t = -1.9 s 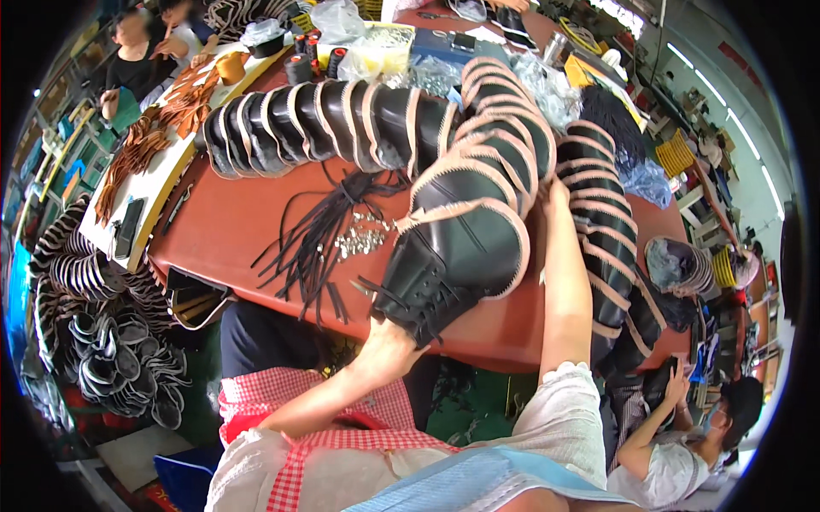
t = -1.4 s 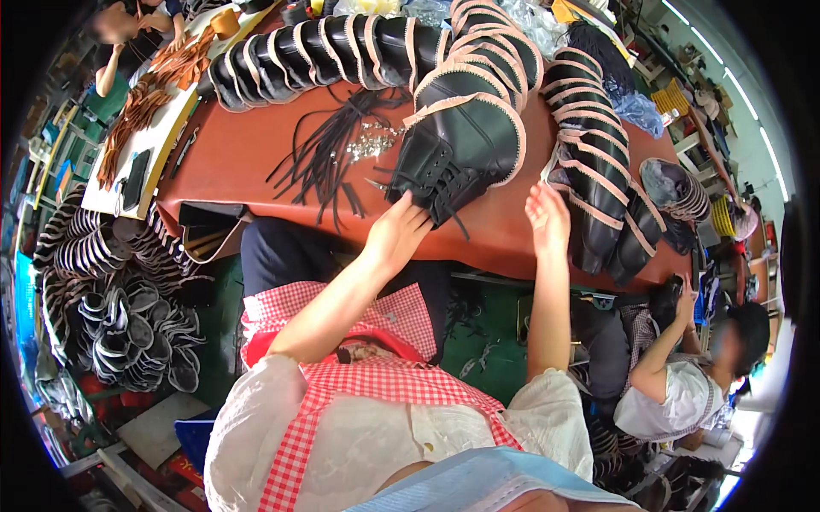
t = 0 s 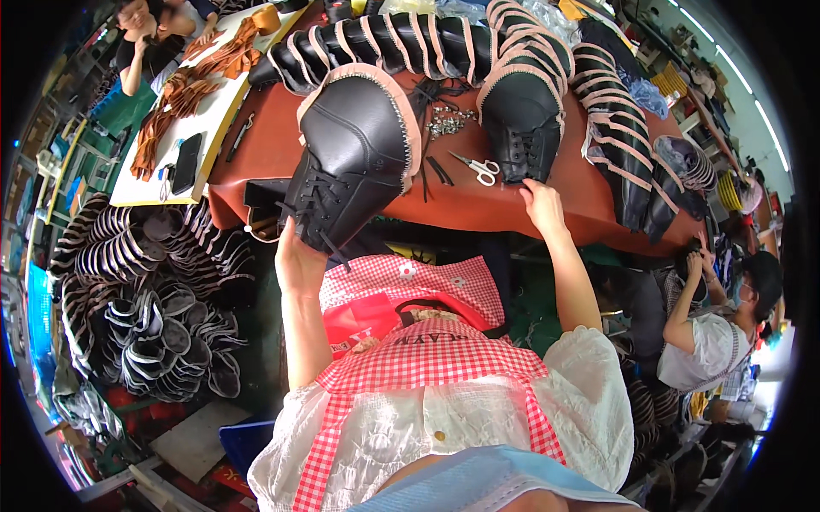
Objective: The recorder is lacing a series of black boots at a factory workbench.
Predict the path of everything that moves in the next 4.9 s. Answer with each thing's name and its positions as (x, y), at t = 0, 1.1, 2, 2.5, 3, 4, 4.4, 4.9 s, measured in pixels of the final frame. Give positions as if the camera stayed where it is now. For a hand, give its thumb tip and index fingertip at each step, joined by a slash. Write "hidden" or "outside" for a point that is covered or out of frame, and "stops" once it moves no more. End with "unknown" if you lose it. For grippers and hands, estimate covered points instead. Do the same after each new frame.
black laced boot upper: (348, 156) (391, 193) (436, 241) (372, 125) (336, 108) (277, 150) (299, 145) (345, 162)
white-handled scissors: (478, 168) (488, 122) (422, 199) (427, 209) (398, 229) (402, 157) (416, 156) (416, 156)
left hand: (286, 218)/(305, 197) (333, 217)/(335, 205) (381, 229)/(389, 218) (357, 197)/(349, 176) (359, 189)/(343, 170) (300, 219)/(281, 198) (283, 219)/(280, 198) (291, 223)/(291, 203)
right hand: (525, 187)/(526, 183) (488, 142)/(482, 123) (450, 201)/(428, 186) (431, 235)/(431, 205) (402, 257)/(405, 237) (410, 174)/(409, 162) (437, 149)/(435, 142) (429, 149)/(431, 143)

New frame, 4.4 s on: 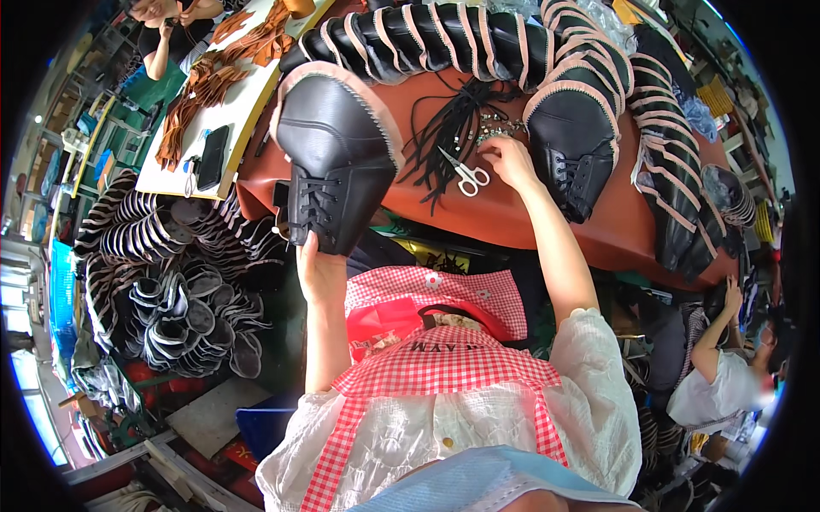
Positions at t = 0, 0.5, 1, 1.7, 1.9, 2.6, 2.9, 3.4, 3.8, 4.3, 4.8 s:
black laced boot upper: (333, 154) (383, 175) (371, 182) (446, 259) (452, 264) (444, 257) (408, 231) (343, 144) (341, 124) (330, 133) (342, 129)
small silver metal lace clip: hidden hidden hidden (411, 215) (412, 228) (395, 237) (336, 232) (304, 215) (321, 222) (327, 243) (333, 238)
left hand: (313, 236)/(311, 209) (321, 241)/(323, 214) (309, 245)/(312, 219) (397, 237)/(392, 219) (412, 248)/(395, 238) (393, 253)/(386, 237) (338, 245)/(340, 230) (337, 224)/(334, 205) (385, 221)/(362, 198) (385, 227)/(367, 212) (393, 228)/(376, 211)
right hand: (483, 158)/(481, 151) (475, 157)/(477, 150) (470, 158)/(474, 153) (423, 219)/(415, 211) (422, 233)/(422, 223) (428, 194)/(424, 186) (457, 151)/(464, 148) (464, 146)/(458, 138) (413, 219)/(409, 213) (402, 225)/(402, 221) (406, 224)/(406, 223)

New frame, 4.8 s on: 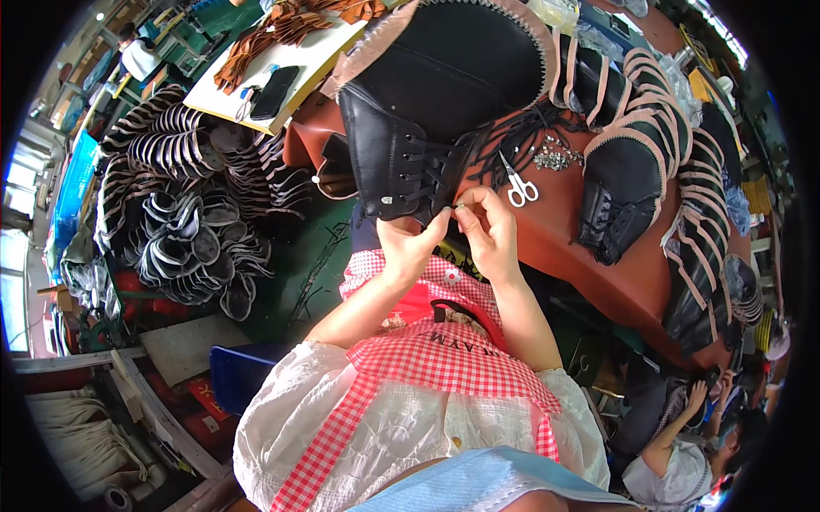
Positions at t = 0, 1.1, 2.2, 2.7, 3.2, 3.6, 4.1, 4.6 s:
black laced boot upper: (429, 100) (437, 137) (379, 90) stops
black laced boot upper: (621, 192) (621, 192) (616, 188) (616, 190) (573, 248) (567, 297) (574, 244) (573, 160)
white-handled scissors: (516, 183) (514, 184) hidden (560, 328) (595, 259) (566, 264) (646, 242) (534, 287)
left hand: (446, 209)/(435, 187) (411, 146)/(407, 128) (589, 228)/(591, 241) (555, 193)/(573, 199) (527, 225)/(532, 222) (525, 253)/(529, 251) (509, 212)/(522, 207) (522, 218)/(515, 202)
right hand: (458, 210)/(458, 209) (520, 187)/(516, 179) (515, 281)/(524, 272) (554, 343)/(556, 325) (610, 289)/(609, 250) (591, 287)/(583, 255) (647, 257)/(650, 221) (520, 305)/(534, 283)

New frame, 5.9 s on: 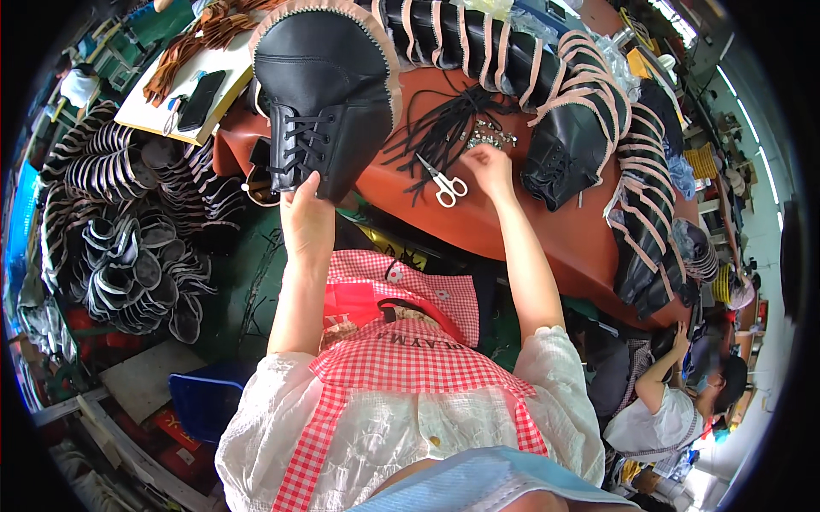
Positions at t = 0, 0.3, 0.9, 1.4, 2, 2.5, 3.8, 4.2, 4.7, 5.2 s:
black laced boot upper: (323, 100) (344, 104) (418, 198) (436, 241) (431, 256) (365, 170) (376, 91) (375, 94) (378, 97) (382, 95)
small silver metal lace clip: hidden hidden hidden (413, 197) (333, 185) (279, 180) (327, 170) (333, 178) (335, 185) (340, 187)
left hand: (314, 177)/(305, 153) (304, 180)/(303, 153) (353, 186)/(347, 171) (403, 216)/(384, 207) (393, 229)/(376, 221) (278, 196)/(287, 182) (378, 185)/(369, 164) (385, 190)/(370, 167) (385, 193)/(372, 173) (389, 198)/(378, 176)
right hand: (460, 161)/(465, 157) (472, 153)/(479, 153) (494, 134)/(488, 123) (421, 203)/(423, 195) (408, 221)/(412, 216) (446, 142)/(452, 138) (417, 186)/(409, 178) (408, 190)/(407, 186) (404, 189)/(405, 186) (404, 193)/(406, 192)

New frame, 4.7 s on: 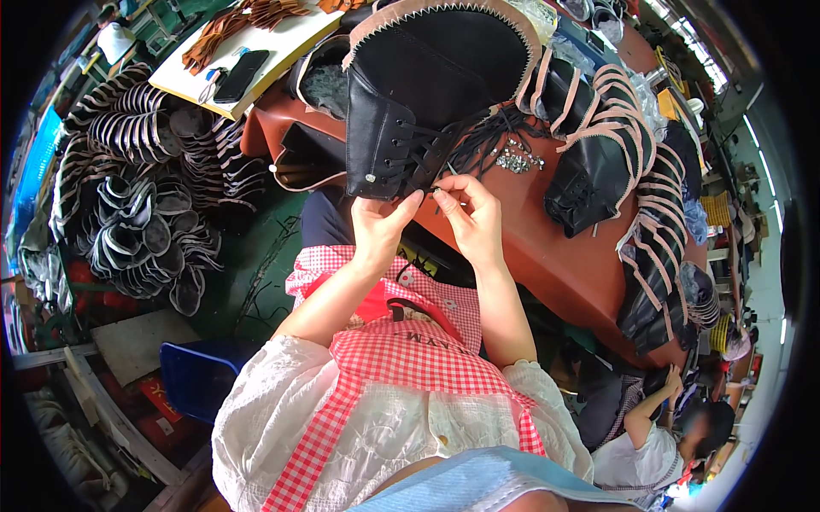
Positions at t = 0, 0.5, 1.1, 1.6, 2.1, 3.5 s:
black laced boot upper: (429, 100) (434, 99) (471, 174) (413, 131) (378, 81) (370, 87)
black laced boot upper: (589, 179) (589, 179) (589, 179) (589, 179) (589, 179) (511, 188)
white-handled scissors: (470, 196) (470, 196) (470, 196) (470, 196) (473, 193) (563, 249)
left hand: (418, 194)/(408, 172) (421, 199)/(413, 177) (399, 206)/(406, 187) (377, 152)/(377, 135) (427, 118)/(403, 89) (451, 167)/(457, 159)
right hand: (437, 193)/(437, 191) (436, 197)/(438, 197) (526, 214)/(491, 206) (484, 189)/(483, 175) (472, 207)/(479, 191) (552, 262)/(555, 234)

